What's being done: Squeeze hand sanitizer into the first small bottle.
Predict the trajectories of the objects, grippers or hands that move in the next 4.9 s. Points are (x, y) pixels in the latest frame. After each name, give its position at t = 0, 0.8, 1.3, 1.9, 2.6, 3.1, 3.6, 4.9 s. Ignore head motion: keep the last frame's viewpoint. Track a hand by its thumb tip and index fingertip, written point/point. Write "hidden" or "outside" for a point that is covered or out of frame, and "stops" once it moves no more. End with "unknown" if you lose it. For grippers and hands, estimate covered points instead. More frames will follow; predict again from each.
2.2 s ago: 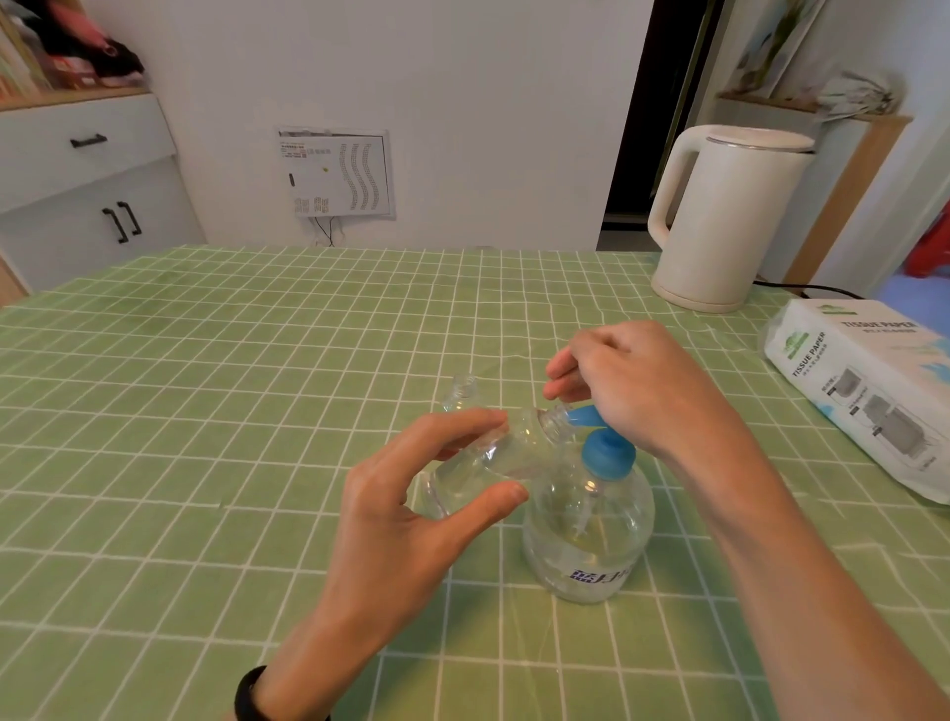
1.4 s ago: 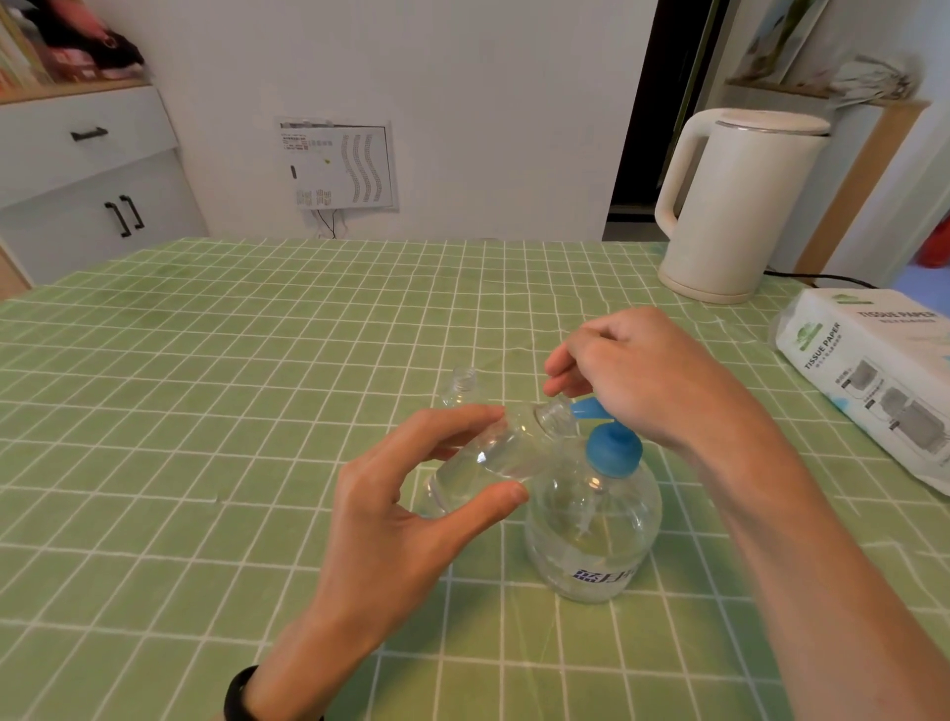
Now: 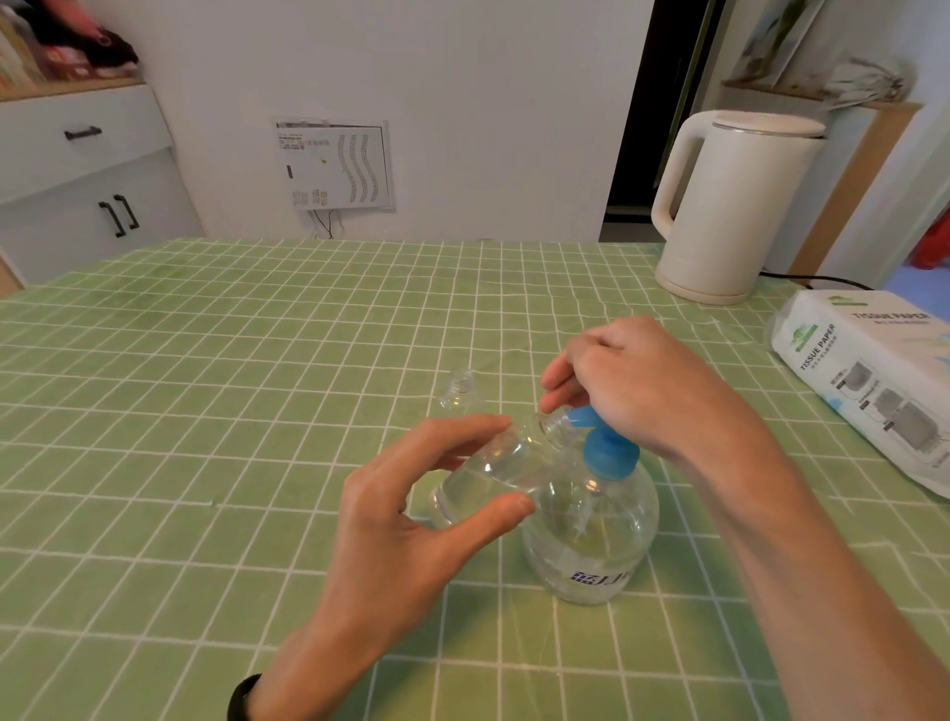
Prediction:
right hand: (576, 352)/(543, 392) (571, 369)/(540, 409) (582, 345)/(551, 390) (587, 342)/(560, 386) (585, 341)/(564, 378) (586, 356)/(558, 396) (579, 357)/(545, 399) (580, 356)/(546, 388)

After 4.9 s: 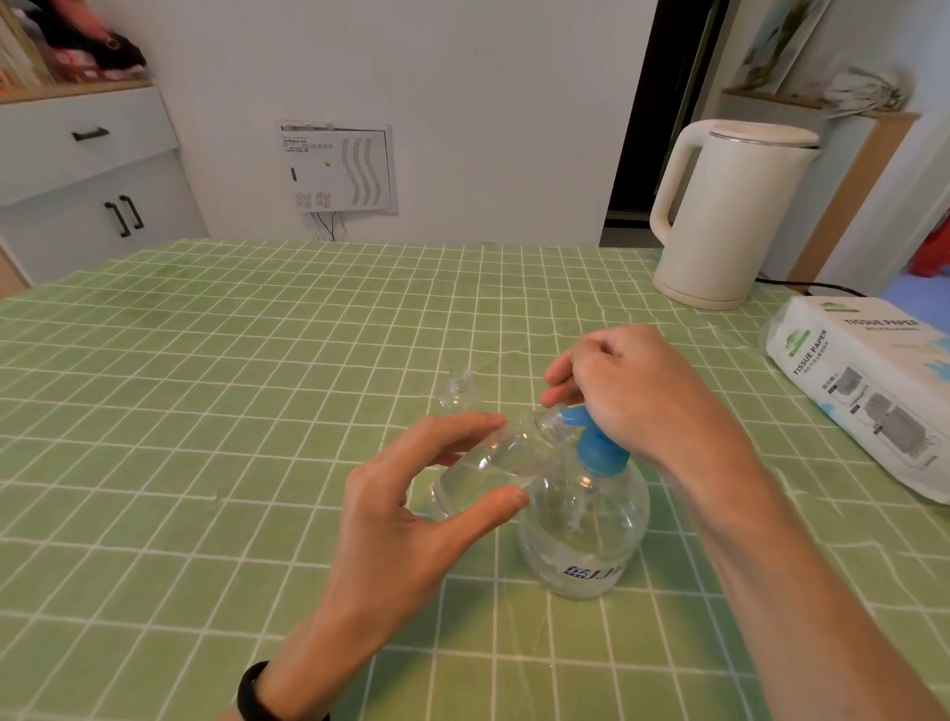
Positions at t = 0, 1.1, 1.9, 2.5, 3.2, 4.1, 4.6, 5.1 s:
right hand: (576, 358)/(543, 388) (607, 370)/(539, 462) (586, 400)/(567, 476) (595, 400)/(575, 482) (602, 403)/(570, 478) (619, 376)/(559, 475) (610, 388)/(562, 476) (606, 396)/(565, 478)

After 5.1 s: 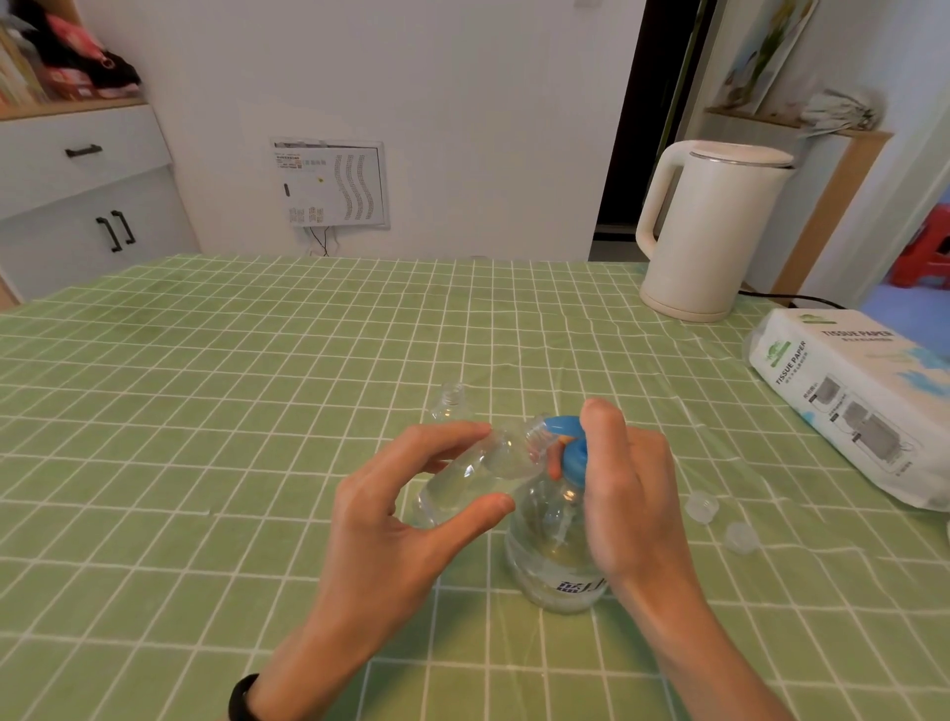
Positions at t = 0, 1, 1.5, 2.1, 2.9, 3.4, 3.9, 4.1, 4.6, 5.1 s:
right hand: (592, 407)/(554, 487) (553, 367)/(534, 416) (554, 350)/(527, 410) (545, 357)/(522, 409) (547, 384)/(526, 420) (549, 379)/(518, 416) (554, 369)/(522, 409) (551, 379)/(514, 411) (605, 353)/(529, 435) (595, 396)/(538, 481)

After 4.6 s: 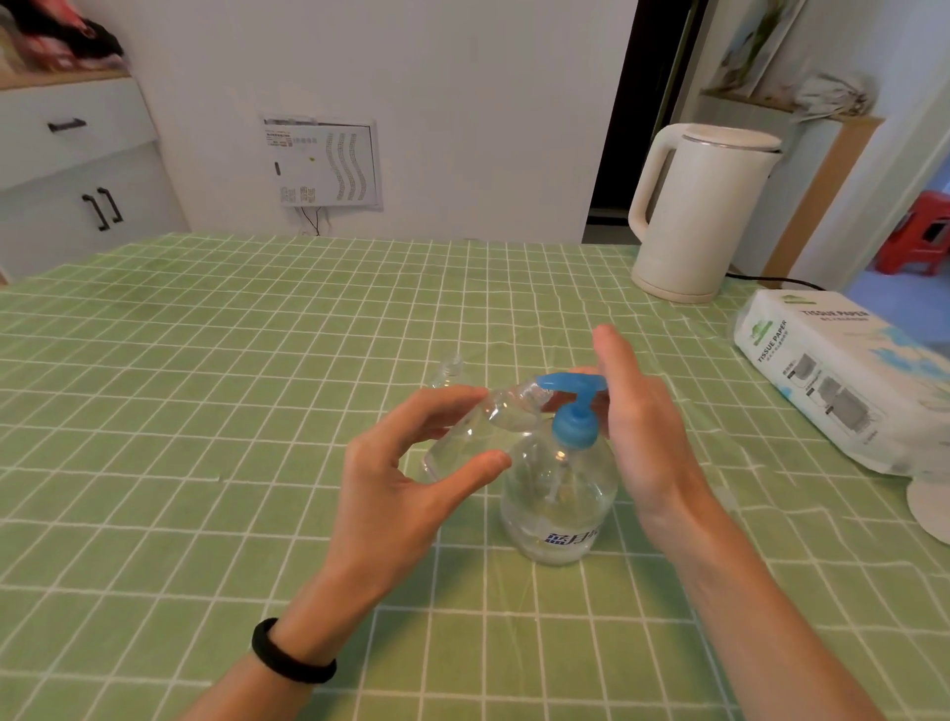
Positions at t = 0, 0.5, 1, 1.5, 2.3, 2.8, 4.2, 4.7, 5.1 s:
right hand: (597, 325)/(525, 403) (586, 363)/(533, 443) (585, 376)/(562, 456) (585, 364)/(562, 459) (582, 375)/(576, 454) (587, 363)/(563, 458) (588, 372)/(566, 457) (589, 363)/(572, 464) (600, 355)/(533, 449)

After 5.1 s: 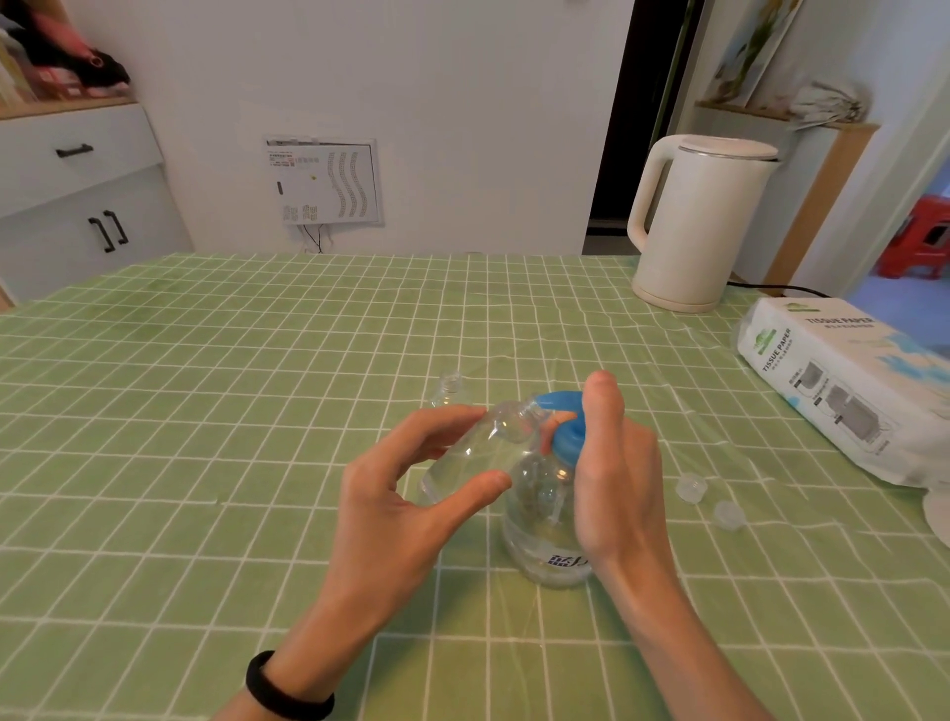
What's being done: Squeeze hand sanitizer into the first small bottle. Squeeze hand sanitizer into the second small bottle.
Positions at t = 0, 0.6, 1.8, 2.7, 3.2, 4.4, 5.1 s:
small clear plastic bottle: (482, 452) (481, 448) (481, 453) (479, 452) (482, 453) (371, 444) (335, 424)
left hand: (504, 472)/(488, 407) (503, 469)/(483, 406) (506, 476)/(488, 404) (504, 476)/(483, 405) (506, 477)/(483, 410) (389, 466)/(369, 409) (340, 439)/(294, 380)
right hand: (600, 371)/(534, 468) (565, 364)/(559, 381) (585, 335)/(523, 417) (587, 374)/(551, 467) (586, 380)/(548, 469) (607, 374)/(535, 456) (602, 379)/(542, 464)

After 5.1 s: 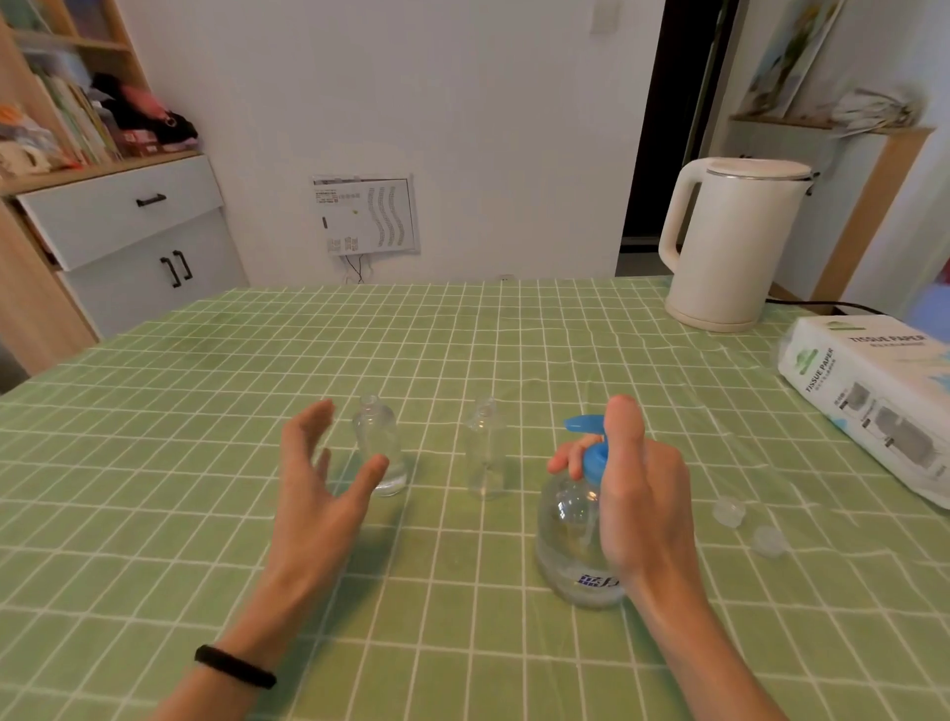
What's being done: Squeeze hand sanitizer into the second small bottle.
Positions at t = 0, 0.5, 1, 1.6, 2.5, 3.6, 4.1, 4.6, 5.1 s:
small clear plastic bottle: (485, 449) (485, 449) (497, 433) (498, 446) (507, 460) (505, 463) (506, 464) stops
left hand: (384, 460)/(343, 405) (517, 496)/(439, 415) (508, 466)/(486, 410) (508, 481)/(493, 403) (511, 495)/(503, 424) (513, 497)/(503, 424) (518, 501)/(510, 428) (516, 497)/(502, 422) (520, 508)/(508, 433)
right hand: (628, 404)/(573, 486) (630, 398)/(565, 477) (632, 395)/(565, 474) (635, 396)/(562, 469) (627, 394)/(557, 472) (625, 394)/(557, 473) (619, 397)/(556, 472) (582, 355)/(568, 396) (581, 379)/(567, 415)

